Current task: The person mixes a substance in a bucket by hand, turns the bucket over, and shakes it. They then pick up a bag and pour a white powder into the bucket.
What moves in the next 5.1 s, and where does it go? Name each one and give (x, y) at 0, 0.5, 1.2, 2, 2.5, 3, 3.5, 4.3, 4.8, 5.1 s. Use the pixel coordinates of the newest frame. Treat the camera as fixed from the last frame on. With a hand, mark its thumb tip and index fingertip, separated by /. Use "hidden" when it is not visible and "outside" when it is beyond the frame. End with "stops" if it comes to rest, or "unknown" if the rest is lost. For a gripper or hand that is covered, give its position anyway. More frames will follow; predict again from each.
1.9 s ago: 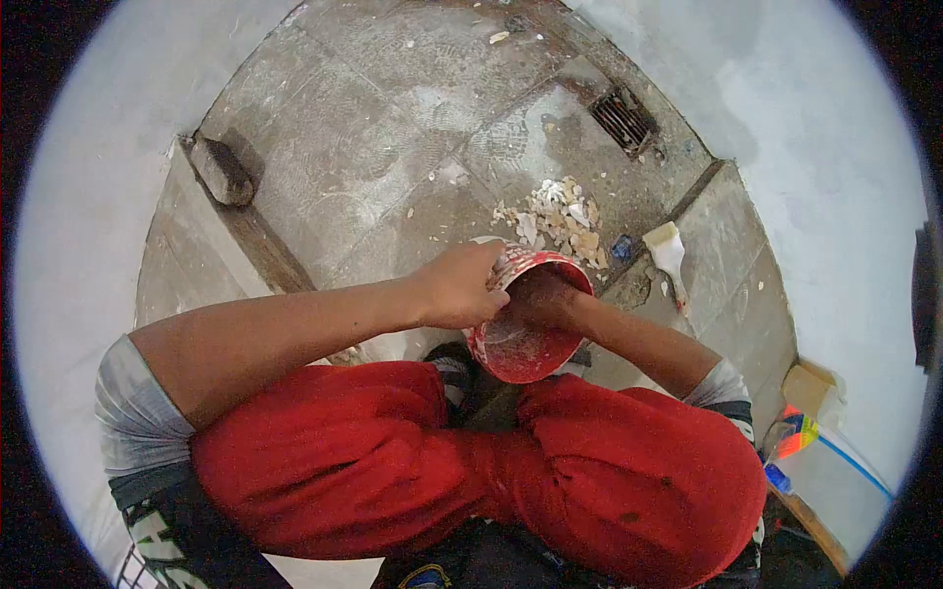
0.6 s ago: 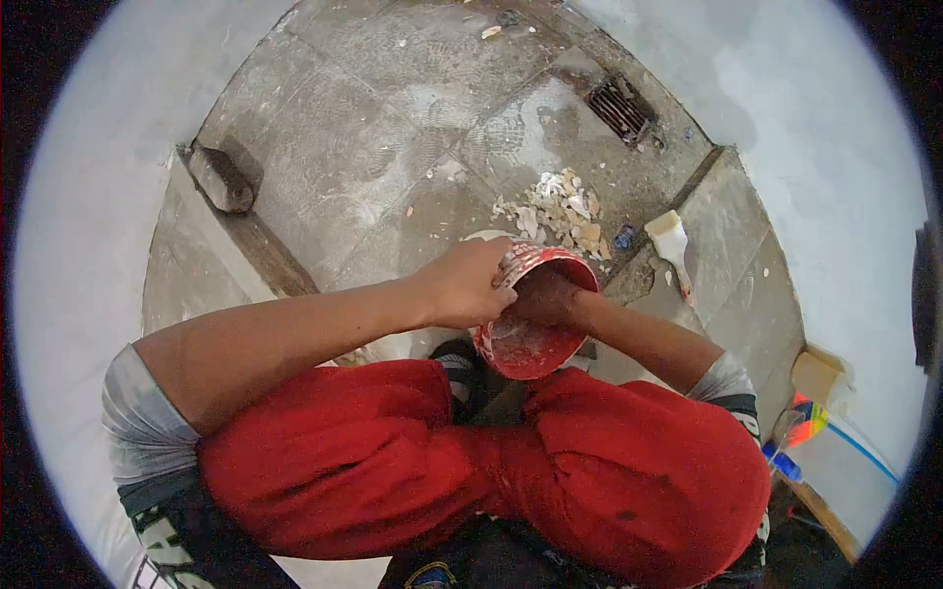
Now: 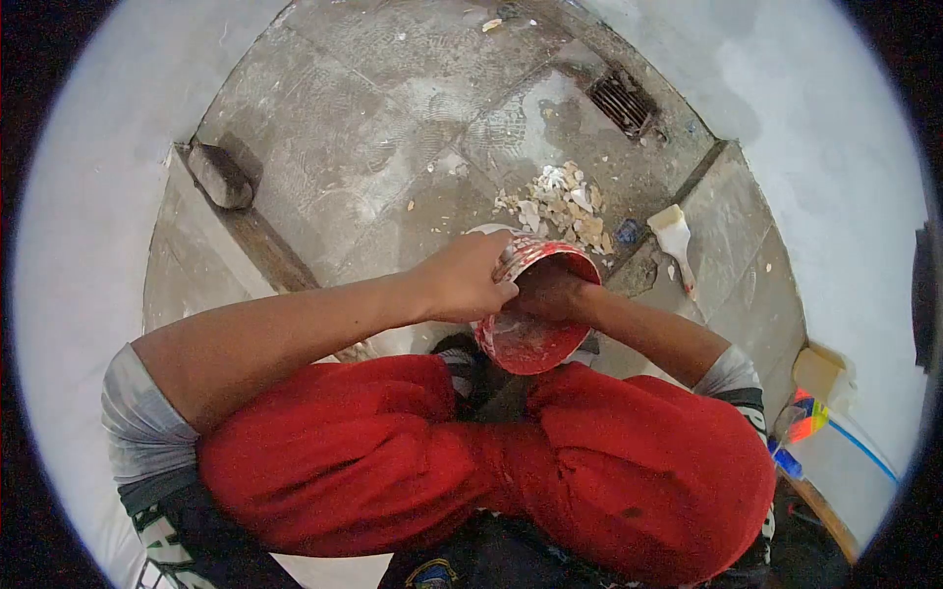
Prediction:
right hand: (499, 302)/(484, 277) (510, 295)/(488, 277) (505, 294)/(486, 275) (523, 305)/(503, 287) (498, 297)/(480, 274) (501, 298)/(482, 277) (503, 300)/(486, 277) (509, 300)/(496, 280) (503, 299)/(489, 278) (507, 287)/(486, 271)

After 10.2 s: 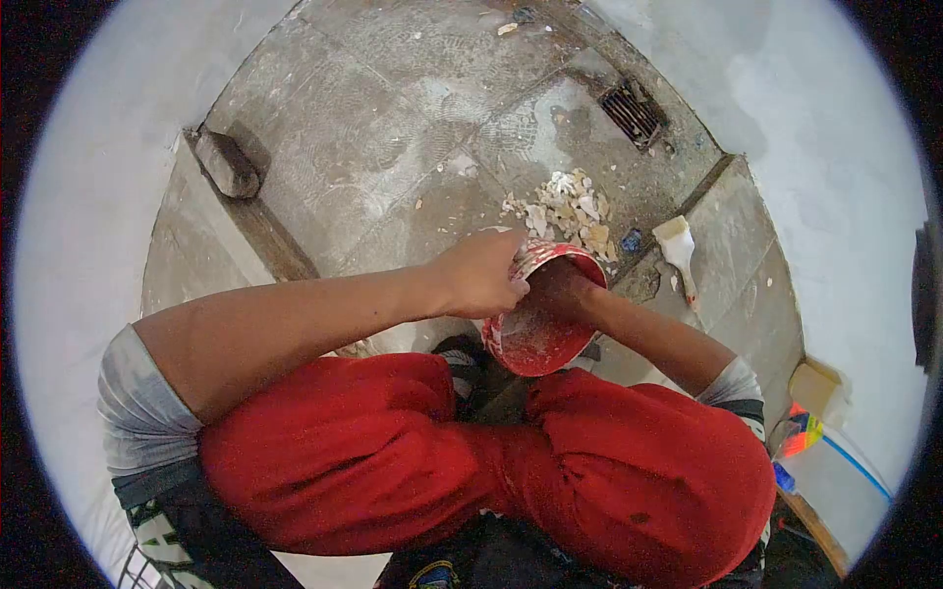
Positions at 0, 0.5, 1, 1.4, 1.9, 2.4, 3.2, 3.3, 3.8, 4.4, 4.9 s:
red and white paint bucket: (541, 300) (536, 297) (538, 298) (540, 300) (541, 300) (543, 301) (500, 289) (501, 287) (498, 288) (526, 258) (506, 213)
left hand: (523, 282)/(519, 250) (518, 276)/(514, 245) (517, 281)/(511, 253) (521, 282)/(518, 249) (522, 280)/(516, 249) (524, 282)/(518, 249) (459, 257)/(449, 242) (461, 255)/(451, 240) (458, 249)/(444, 234) (484, 245)/(471, 228) (458, 151)/(450, 158)
right hand: (517, 290)/(501, 270) (522, 287)/(502, 273) (521, 288)/(507, 277) (520, 288)/(506, 271) (526, 292)/(507, 279) (516, 296)/(499, 277) (625, 249)/(604, 261) (659, 224)/(629, 241) (666, 235)/(643, 244) (629, 257)/(623, 250) (528, 246)/(534, 232)

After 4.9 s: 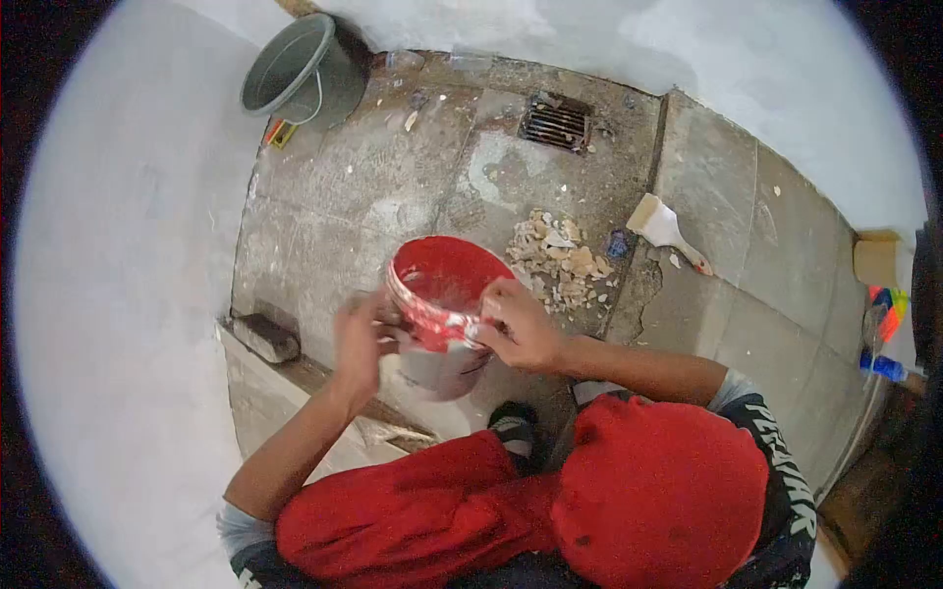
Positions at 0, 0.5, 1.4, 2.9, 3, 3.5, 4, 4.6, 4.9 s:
red and white paint bucket: (446, 315) (453, 281) (421, 235) (455, 281) (436, 277) (449, 286) (450, 235) (450, 255) (412, 299)
left hand: (383, 291)/(387, 295) (321, 265)/(325, 266) (296, 276)/(305, 275) (325, 317)/(334, 316) (328, 315)/(336, 315) (328, 313)/(336, 313) (314, 312)/(332, 310) (315, 313)/(328, 311) (307, 299)/(319, 298)
right hand: (475, 333)/(481, 316) (528, 240)/(505, 253) (498, 204)/(469, 219) (504, 244)/(515, 249) (497, 217)/(488, 232) (501, 244)/(507, 244) (489, 206)/(464, 212) (506, 221)/(485, 228) (446, 219)/(460, 234)

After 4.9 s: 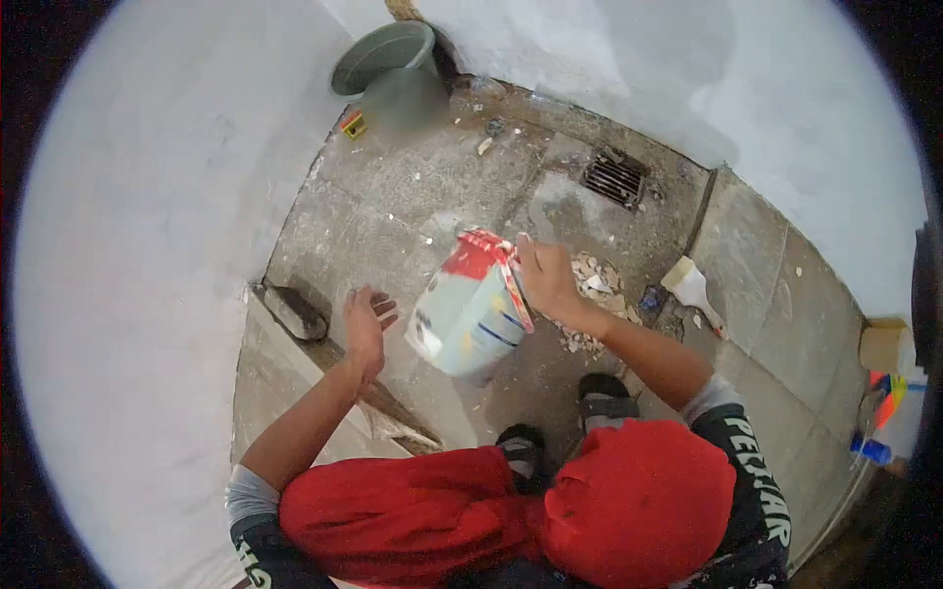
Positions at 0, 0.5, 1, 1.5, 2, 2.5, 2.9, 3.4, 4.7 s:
red and white paint bucket: (470, 305) (517, 295) (515, 288) (517, 291) (568, 298) (573, 297) (568, 299) (564, 299) (568, 284)
left hand: (366, 283)/(375, 285) (447, 277)/(426, 291) (440, 282)/(422, 291) (415, 291)/(412, 289) (458, 290)/(467, 285) (465, 285)/(471, 283) (464, 286)/(467, 293) (470, 290)/(470, 296) (511, 313)/(496, 312)
right hand: (517, 241)/(524, 257) (562, 361)/(575, 358) (565, 365)/(572, 358) (669, 266)/(670, 247) (642, 204)/(605, 217) (632, 216)/(610, 229) (626, 221)/(607, 236) (636, 215)/(606, 233) (506, 260)/(505, 252)

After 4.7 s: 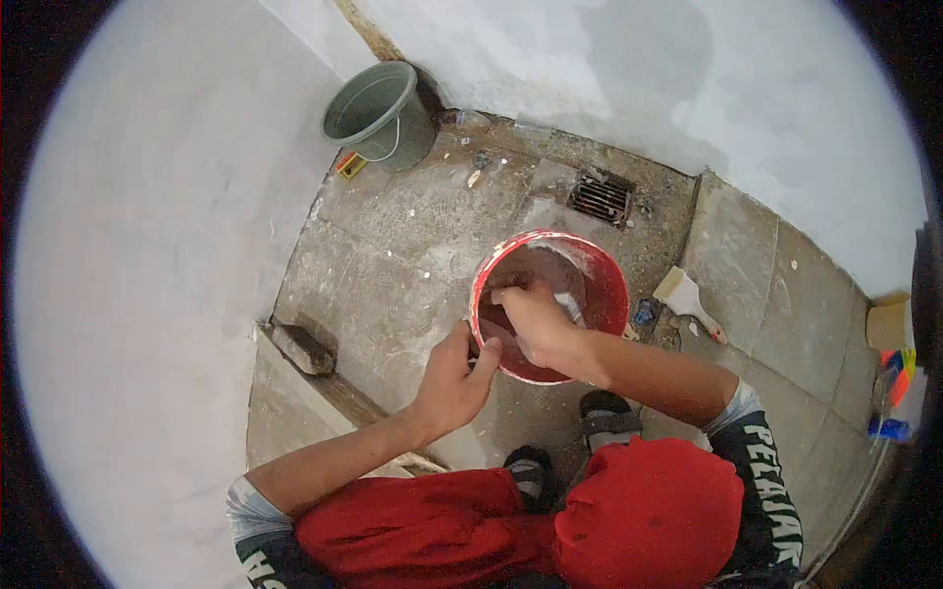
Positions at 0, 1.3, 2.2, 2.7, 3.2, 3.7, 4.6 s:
red and white paint bucket: (548, 305) (525, 304) (465, 257) (450, 285) (452, 329) (460, 318) (429, 288)
left hand: (495, 336)/(483, 337) (458, 371)/(450, 343) (353, 284)/(385, 275) (327, 293)/(359, 289) (378, 303)/(395, 312) (419, 319)/(429, 333) (379, 297)/(390, 303)
right hand: (492, 288)/(492, 280) (575, 239)/(556, 246) (530, 183)/(511, 204) (511, 255)/(525, 206) (481, 353)/(491, 287) (490, 352)/(484, 302) (453, 329)/(443, 271)

